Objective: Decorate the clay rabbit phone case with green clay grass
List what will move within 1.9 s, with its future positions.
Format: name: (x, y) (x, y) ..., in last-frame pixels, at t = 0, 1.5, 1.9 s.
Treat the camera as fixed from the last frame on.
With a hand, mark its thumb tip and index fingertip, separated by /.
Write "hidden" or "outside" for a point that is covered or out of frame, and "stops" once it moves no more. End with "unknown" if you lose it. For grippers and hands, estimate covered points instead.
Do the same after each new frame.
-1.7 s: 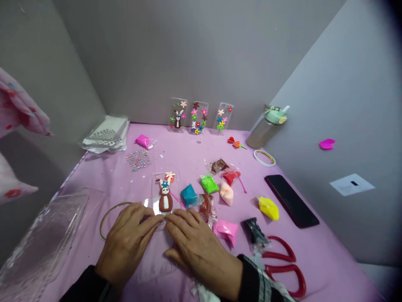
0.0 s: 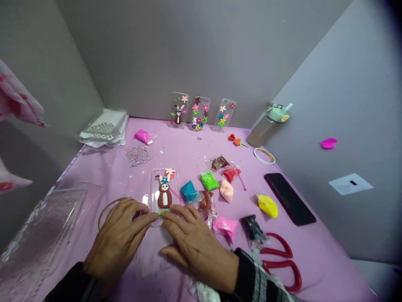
left hand: (148, 220)/(159, 216) (151, 214)/(151, 216) (152, 213)/(152, 216)
right hand: (157, 253)/(160, 226) (172, 226)/(168, 224) (170, 229)/(167, 228)

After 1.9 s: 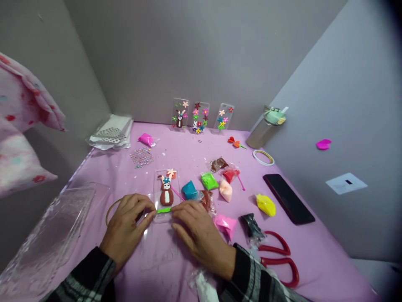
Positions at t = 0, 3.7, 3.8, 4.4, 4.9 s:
bag of green clay: (209, 181) (209, 181) (209, 179) (195, 212) (192, 227)
right hand: (172, 224)/(169, 223) (214, 185)/(218, 174) (209, 184)/(212, 175) (200, 206)/(193, 205) (195, 214)/(191, 218)

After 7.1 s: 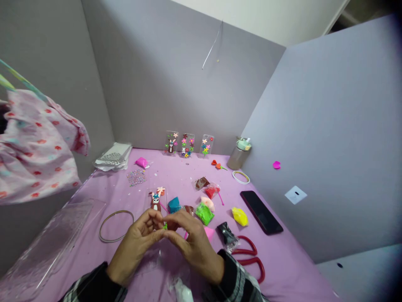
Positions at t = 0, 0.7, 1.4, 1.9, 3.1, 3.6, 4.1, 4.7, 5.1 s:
left hand: (170, 227)/(162, 224) (169, 235)/(173, 227) (169, 231)/(168, 243) (163, 227)/(163, 247) (167, 227)/(167, 225) (166, 230)/(169, 228) (164, 230)/(169, 230) (165, 230)/(168, 233) (154, 215)/(153, 225)
right hand: (162, 232)/(159, 227) (168, 226)/(171, 229) (167, 231)/(165, 224) (175, 218)/(170, 219) (169, 228)/(165, 229) (168, 227)/(165, 233) (166, 229)/(167, 233) (165, 227)/(167, 235) (175, 216)/(175, 224)

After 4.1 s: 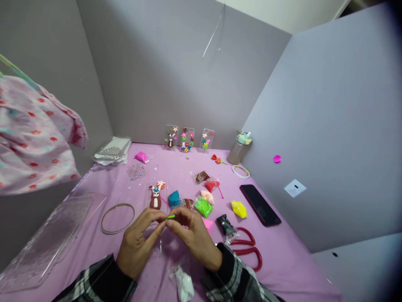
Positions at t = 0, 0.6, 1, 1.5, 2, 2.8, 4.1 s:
left hand: (164, 221)/(169, 221) (165, 222)/(169, 225) (154, 208)/(153, 217) (154, 207)/(153, 214) (156, 208)/(150, 211) (155, 206)/(155, 207) (151, 206)/(150, 209)
right hand: (166, 221)/(167, 224) (166, 219)/(168, 227) (175, 209)/(175, 216) (172, 212)/(173, 220) (171, 215)/(172, 221) stops

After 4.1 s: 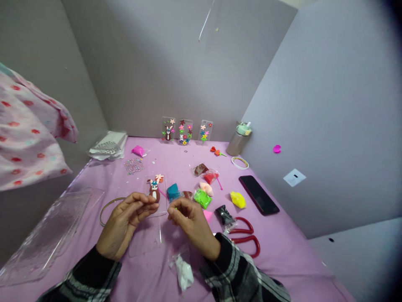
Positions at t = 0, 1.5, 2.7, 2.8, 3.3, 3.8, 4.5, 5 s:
left hand: (148, 199)/(147, 203) (141, 187)/(138, 195) (140, 193)/(139, 194) (141, 194)/(139, 195) (147, 200)/(147, 203) stops

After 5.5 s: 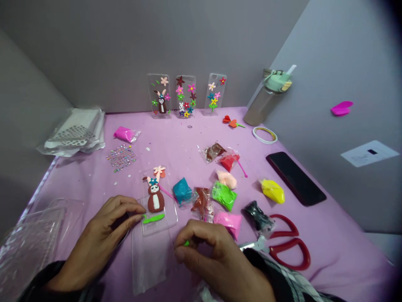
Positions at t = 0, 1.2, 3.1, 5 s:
small piece of green clay: (187, 243) hidden (155, 252) hidden
right hand: (172, 254)/(174, 260) (223, 275)/(202, 235) (151, 269)/(149, 248) (155, 271)/(155, 260)

